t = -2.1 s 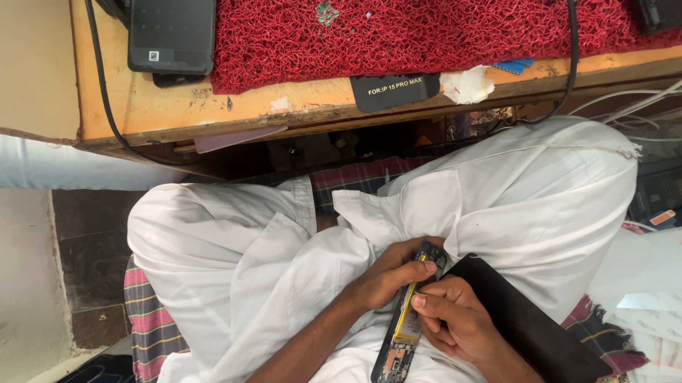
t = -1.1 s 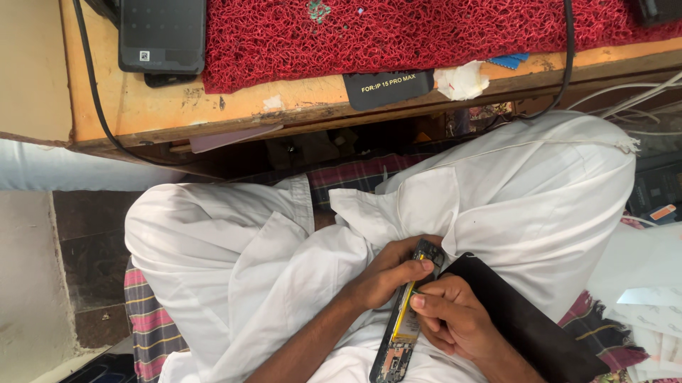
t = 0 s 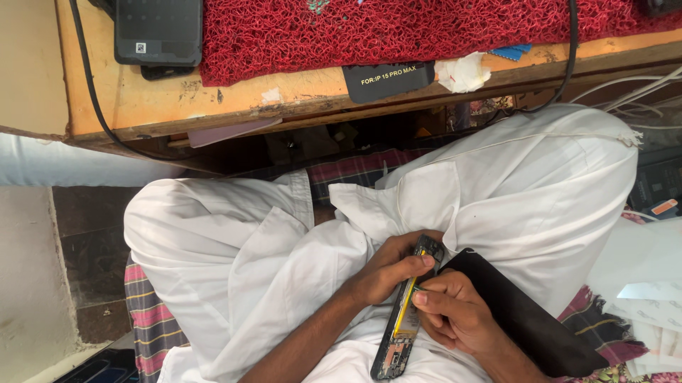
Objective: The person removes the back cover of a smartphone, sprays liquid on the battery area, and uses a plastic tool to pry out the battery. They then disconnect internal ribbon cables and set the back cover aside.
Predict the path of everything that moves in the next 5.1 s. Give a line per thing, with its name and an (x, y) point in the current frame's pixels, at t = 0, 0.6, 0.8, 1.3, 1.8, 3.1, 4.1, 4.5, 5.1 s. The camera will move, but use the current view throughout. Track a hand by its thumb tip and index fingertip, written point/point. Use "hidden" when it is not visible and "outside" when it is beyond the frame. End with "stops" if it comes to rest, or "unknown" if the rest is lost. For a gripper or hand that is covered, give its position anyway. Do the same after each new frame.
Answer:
right hand: (422, 294)/(447, 322) (423, 295)/(448, 323) (423, 295)/(449, 324) (425, 296)/(451, 324) (424, 297)/(450, 324) (403, 286)/(420, 324) (413, 290)/(437, 323) stops

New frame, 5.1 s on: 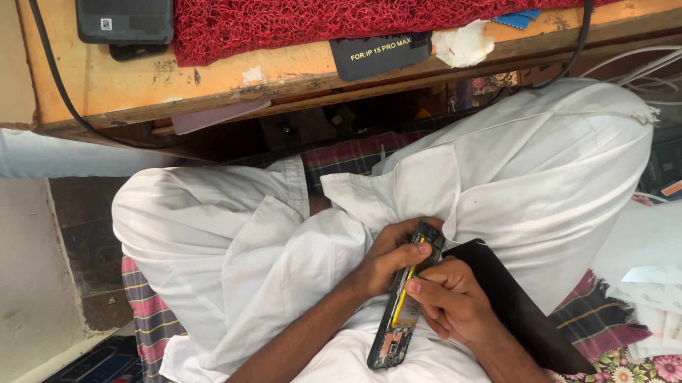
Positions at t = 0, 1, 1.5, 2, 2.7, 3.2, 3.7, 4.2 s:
right hand: (415, 281)/(441, 313) (419, 284)/(447, 316) (421, 284)/(449, 317) (421, 287)/(450, 318) (418, 290)/(445, 324) (406, 277)/(432, 323) (415, 281)/(442, 321) (419, 283)/(445, 321)

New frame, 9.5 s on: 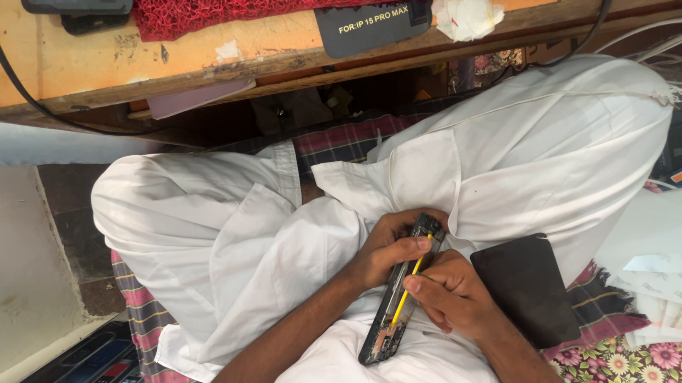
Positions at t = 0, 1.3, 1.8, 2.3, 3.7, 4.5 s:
opened smartphone: (400, 289) (416, 245) (416, 270) (415, 290) (384, 290) (382, 287)
yellow-edged phone battery: (409, 283) (423, 247) (422, 268) (426, 278) (393, 278) (393, 275)
white spray bottle with yellow label: hidden outside outside (492, 307) outside outside
left hand: (423, 247)/(445, 231) (416, 235)/(440, 228) (429, 238)/(452, 231) (449, 242)/(466, 239) (412, 231)/(424, 223) (405, 233)/(418, 222)

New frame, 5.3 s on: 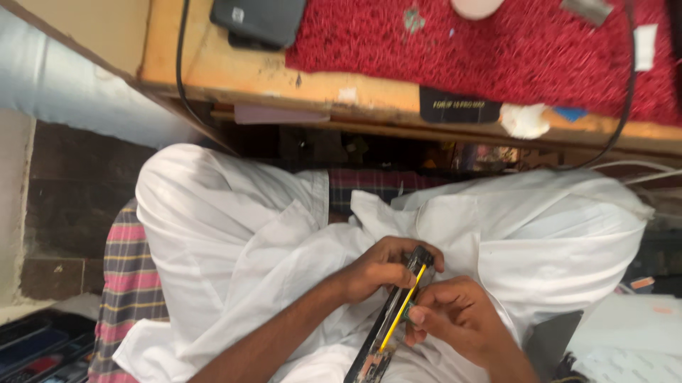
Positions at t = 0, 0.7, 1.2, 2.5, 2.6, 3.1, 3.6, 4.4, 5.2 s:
opened smartphone: (390, 317) (393, 284) (392, 306) (393, 289) (392, 290) (379, 303) (354, 284) (376, 313) (377, 318)
yellow-edged phone battery: (405, 305) (402, 279) (406, 298) (403, 286) (401, 289) (392, 295) (366, 266) (387, 304) (391, 312)
white spray bottle with yellow label: (477, 5) (540, 222) (438, 327) outside (482, 8) stops
left hand: (406, 284)/(434, 270) (406, 259)/(418, 243) (409, 264)/(418, 257) (403, 263)/(414, 250) (404, 264)/(414, 250) (397, 267)/(412, 251) (353, 234)/(391, 223) (378, 278)/(402, 255) (383, 287)/(411, 261)
right hand: (419, 315)/(420, 314) (489, 199)/(509, 161) (418, 335)/(413, 281) outside outside (403, 291)/(384, 308) (446, 270)/(421, 301) (384, 318)/(388, 333) (396, 319)/(387, 332)

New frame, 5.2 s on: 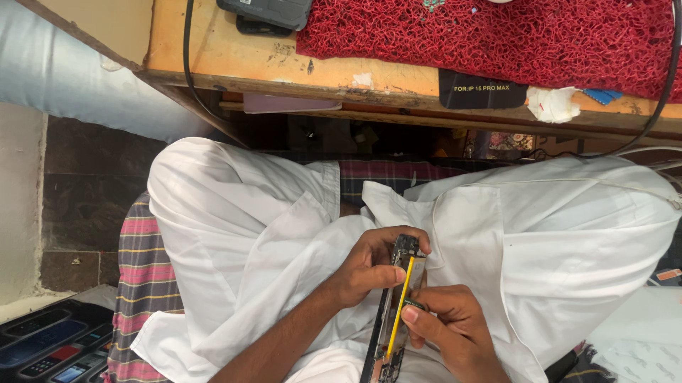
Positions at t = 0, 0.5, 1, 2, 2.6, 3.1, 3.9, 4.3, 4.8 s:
opened smartphone: (391, 311) (390, 310) (389, 310) (390, 294) (424, 288) (438, 285) (434, 282) (437, 281) (393, 238)
yellow-edged phone battery: (405, 304) (406, 305) (418, 309) (456, 284) (484, 270) (482, 270) (473, 256) (486, 265) outside
left hand: (397, 279)/(425, 252) (396, 277)/(426, 253) (392, 271)/(423, 249) (370, 227)/(414, 214) (428, 258)/(439, 201) (433, 251)/(450, 203) (436, 252)/(449, 203) (434, 250)/(441, 232) (394, 232)/(403, 212)
right hand: (410, 312)/(400, 325) (412, 312)/(406, 327) (430, 311)/(423, 335) (469, 281)/(479, 243) (501, 236)/(474, 218) (486, 233)/(455, 230) (466, 243)/(436, 243) (498, 242)/(441, 250) outside

